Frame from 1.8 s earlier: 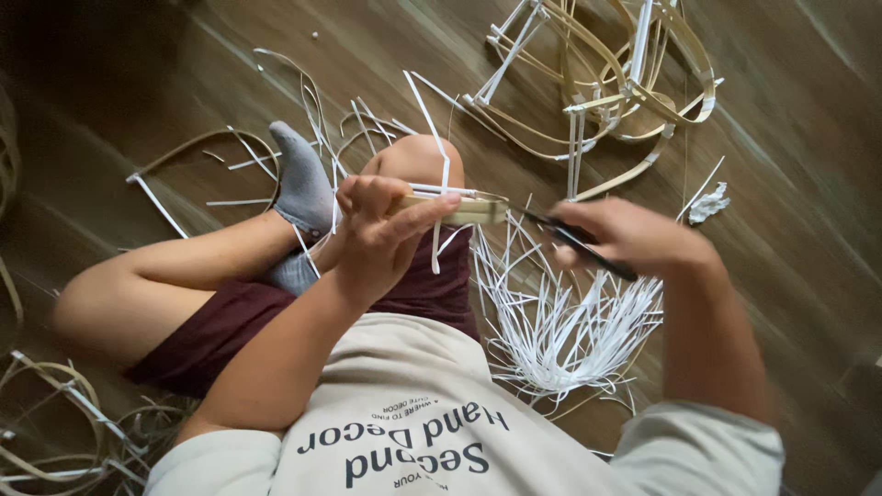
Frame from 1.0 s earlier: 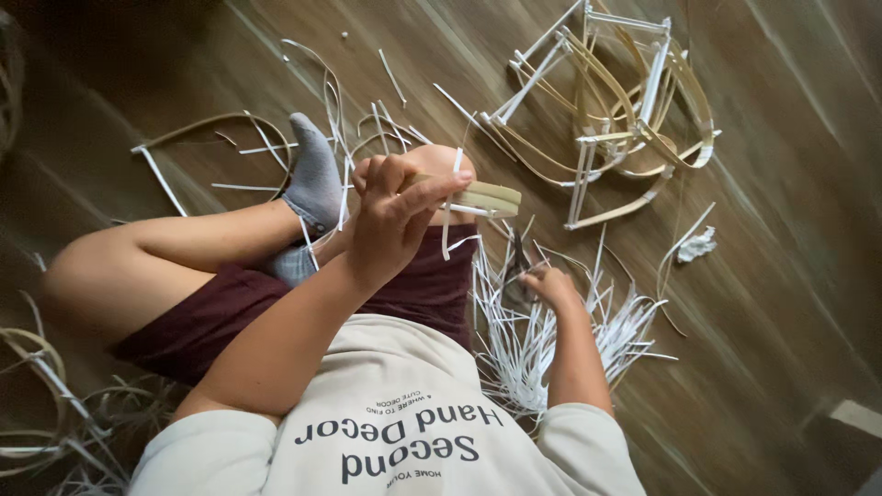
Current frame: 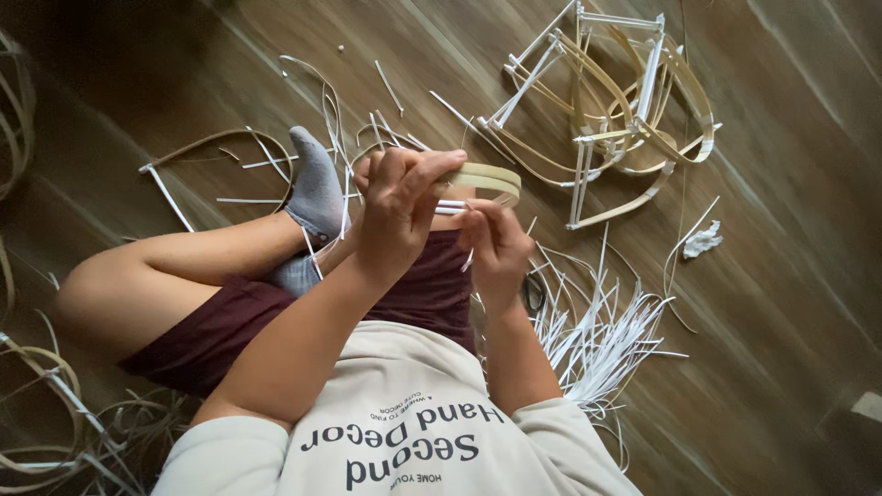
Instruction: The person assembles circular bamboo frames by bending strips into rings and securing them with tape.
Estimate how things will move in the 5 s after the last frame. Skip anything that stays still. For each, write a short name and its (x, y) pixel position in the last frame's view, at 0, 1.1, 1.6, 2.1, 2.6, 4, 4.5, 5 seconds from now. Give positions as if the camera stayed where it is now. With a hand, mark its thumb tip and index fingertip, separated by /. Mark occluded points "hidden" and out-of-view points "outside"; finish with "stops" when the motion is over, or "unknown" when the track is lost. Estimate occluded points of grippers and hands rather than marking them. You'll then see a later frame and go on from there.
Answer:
thin white binding strip: (466, 241) (445, 247) (469, 201) (474, 178) (469, 169) (465, 163) (475, 187) (481, 157)
left hand: (443, 187)/(459, 157) (445, 191)/(458, 160) (448, 190)/(459, 164) (462, 191)/(469, 169) (463, 178)/(471, 155) (459, 172)/(462, 143) (458, 180)/(467, 150) (471, 198)/(487, 173)
right hand: (474, 214)/(468, 204) (448, 195)/(444, 181) (484, 230)/(466, 215) (470, 139)/(460, 156) (456, 197)/(475, 157) (465, 206)/(457, 184) (484, 215)/(467, 210) (482, 126)/(476, 137)

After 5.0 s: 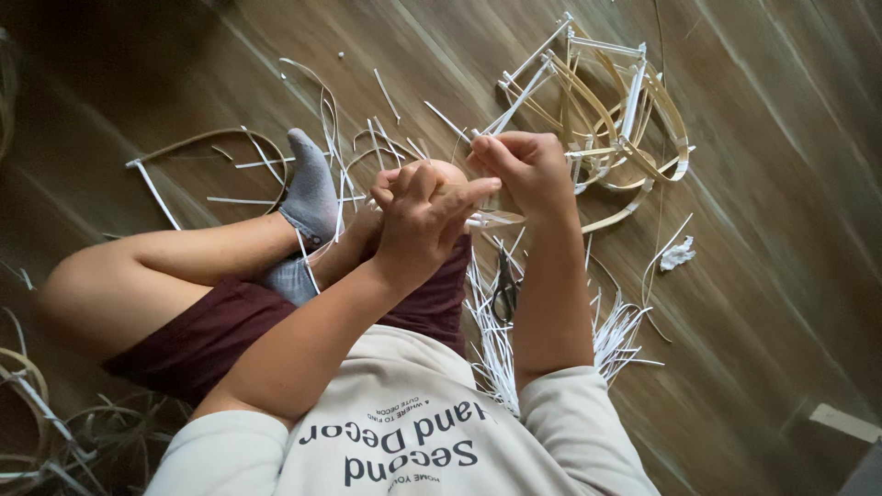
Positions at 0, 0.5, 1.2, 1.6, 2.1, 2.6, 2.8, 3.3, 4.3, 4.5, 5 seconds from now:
curved bamboo frame with white crossbars: (475, 207) (476, 176) (482, 201) (470, 199) (479, 206) (479, 186) (477, 192) (478, 201) (482, 196) (482, 201) (476, 212)
thin white binding strip: (482, 172) (465, 169) (495, 186) (472, 193) (479, 194) (482, 152) (472, 182) (493, 216) (479, 190) (480, 197) (497, 204)
left hand: (474, 210)/(491, 187) (457, 181)/(470, 153) (477, 206)/(481, 175) (484, 210)/(464, 178) (472, 204)/(480, 185) (468, 189)/(479, 163) (469, 195)/(480, 170) (470, 204)/(485, 182) (459, 195)/(472, 170) (460, 203)/(474, 178) (461, 214)/(485, 188)
right hand: (483, 143)/(476, 154) (454, 206)/(458, 162) (518, 146)/(499, 151) (487, 151)/(472, 164) (480, 151)/(470, 164) (465, 219)/(463, 189) (451, 198)/(470, 159) (506, 246)/(495, 235) (461, 248)/(453, 244) (446, 217)/(454, 173) (480, 225)/(473, 212)

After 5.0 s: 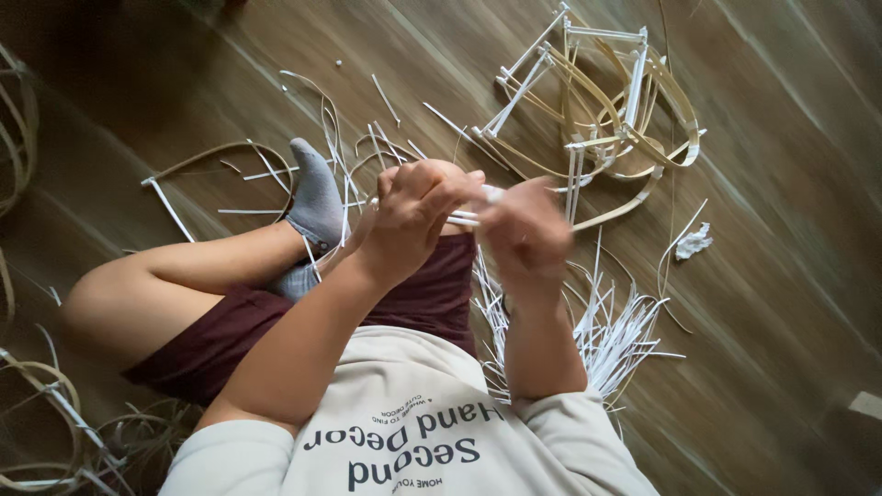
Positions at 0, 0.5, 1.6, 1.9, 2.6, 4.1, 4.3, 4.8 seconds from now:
curved bamboo frame with white crossbars: (471, 203) (479, 203) (474, 189) (467, 186) (354, 233) (352, 237) stops
thin white binding strip: (492, 194) (488, 196) (462, 164) (470, 200) (446, 211) (498, 288) stops
left hand: (456, 205)/(480, 178) (461, 210)/(480, 188) (460, 200)/(472, 166) (450, 188)/(462, 140) (374, 225)/(372, 201) (433, 293)/(423, 212) (434, 300)/(427, 219) (435, 305)/(429, 222)
right hand: (474, 217)/(466, 204) (514, 171)/(501, 170) (461, 209)/(472, 172) (468, 231)/(457, 223) (527, 203)/(526, 192) (441, 264)/(446, 255) (445, 261)/(439, 266) (445, 270)/(445, 273)

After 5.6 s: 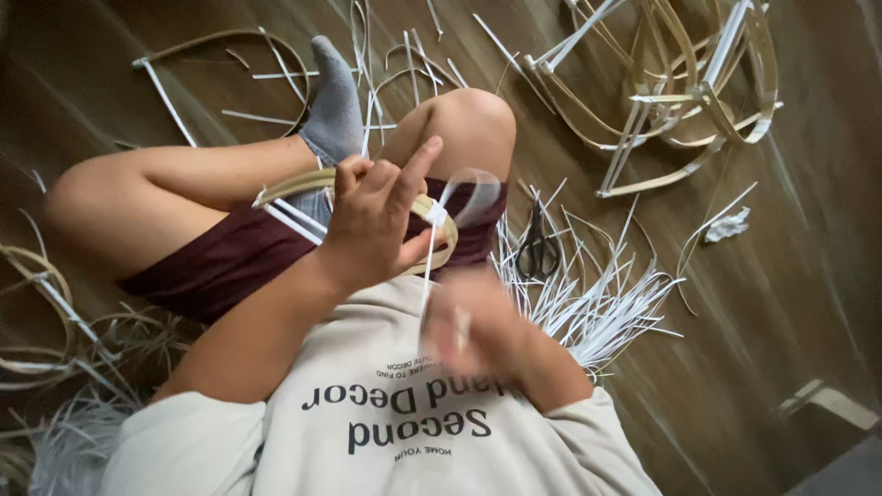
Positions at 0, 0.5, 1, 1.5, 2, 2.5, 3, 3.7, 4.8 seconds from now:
curved bamboo frame with white crossbars: (372, 196) (363, 200) (365, 202) (385, 209) (385, 220) (476, 203) (515, 237) (513, 232) (516, 223)
thin white binding strip: (430, 262) (418, 256) (406, 278) (487, 161) (439, 252) (410, 190) (437, 196) (400, 174) (401, 174)
left hand: (448, 234)/(435, 144) (438, 230)/(433, 217) (442, 242)/(438, 236) (449, 280)/(439, 200) (419, 246)/(442, 230) (318, 121)/(341, 111) (377, 174)/(410, 175) (377, 173)/(405, 174) (385, 176)/(406, 180)
right hand: (422, 349)/(427, 343) (392, 298)/(389, 268) (375, 400)/(371, 363) (503, 171)/(467, 179) (436, 192)/(411, 179) (462, 255)/(448, 254) (443, 225)/(444, 210) (404, 193)/(407, 182) (409, 190)/(413, 184)

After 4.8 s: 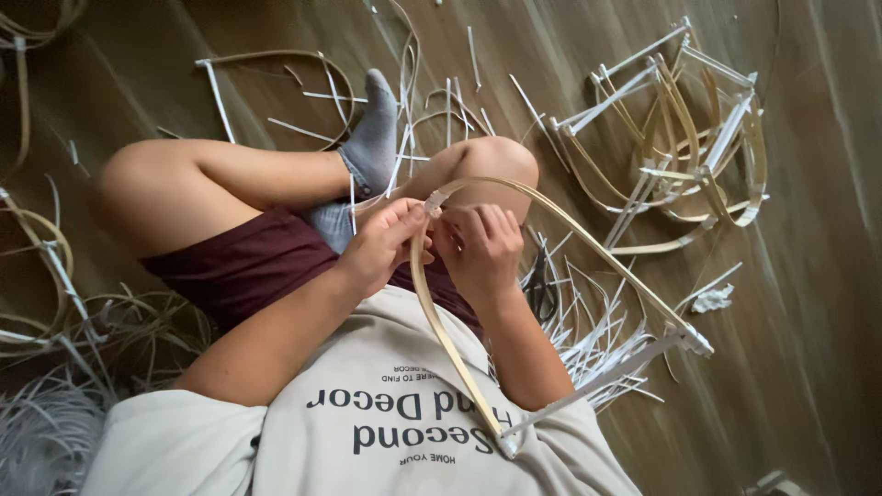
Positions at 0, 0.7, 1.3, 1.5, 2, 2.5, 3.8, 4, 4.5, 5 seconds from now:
curved bamboo frame with white crossbars: (531, 269) (530, 267) (529, 270) (527, 268) (531, 284) (362, 218) (371, 228) (352, 230) (362, 233) (444, 272)
black scissors: (542, 287) (542, 287) (542, 287) (542, 287) (542, 286) (542, 286) (468, 273) (522, 272) (522, 256) (533, 280)
thin white binding strip: (436, 207) (449, 248) (510, 165) (529, 166) (499, 197) (431, 170) (473, 189) (445, 142) hidden hidden
left hand: (416, 207)/(433, 214) (417, 210)/(431, 217) (427, 213)/(437, 219) (426, 216)/(435, 215) (436, 232)/(448, 217) (409, 213)/(422, 205) (432, 255)/(444, 263) (412, 243)/(422, 244) (283, 163)/(272, 145) (473, 332)/(511, 284)
right hand: (440, 223)/(446, 217) (457, 194)/(473, 188) (523, 192)/(527, 160) (510, 182)/(502, 179) (552, 147)/(549, 147) (541, 287)/(554, 284) (474, 300)/(482, 277) (516, 275)/(514, 260) (531, 246)/(541, 233) (476, 316)/(459, 290)

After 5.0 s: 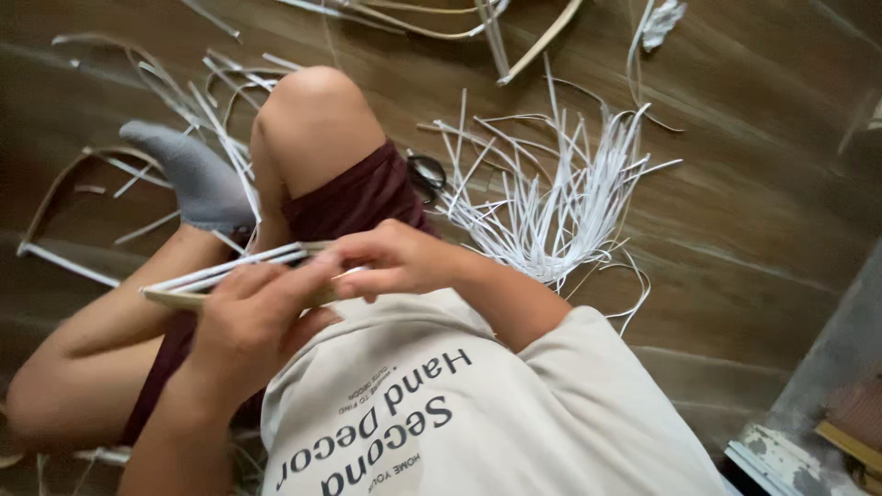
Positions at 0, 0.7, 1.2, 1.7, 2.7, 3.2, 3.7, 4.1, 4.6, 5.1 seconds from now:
curved bamboo frame with white crossbars: (255, 280) (302, 271) (287, 285) (275, 298) (280, 291) (285, 291) (286, 292) (284, 298) (276, 279) (247, 245)
thin white binding strip: hidden hidden hidden hidden (521, 144) (380, 221) (368, 238) (335, 247) (449, 197) (570, 185)
bundle of white strips: (551, 214) (551, 214) (551, 214) (551, 214) (551, 211) (465, 223) (451, 318) (451, 318) (502, 238) (500, 236)
left hand: (336, 308)/(323, 243) (365, 277)/(351, 245) (360, 272)/(346, 253) (351, 287)/(337, 264) (351, 272)/(343, 253) (365, 278)/(348, 233) (360, 279)/(350, 256) (371, 286)/(347, 238) (303, 268)/(289, 243) (234, 240)/(213, 213)
right hand: (340, 286)/(314, 272) (407, 243)/(413, 261) (457, 167)/(447, 165) (462, 160)/(479, 156) (510, 163)/(534, 162) (407, 212)/(389, 197) (378, 239)/(366, 222) (369, 253)/(353, 236) (548, 169)/(547, 157) (784, 144)/(779, 125)

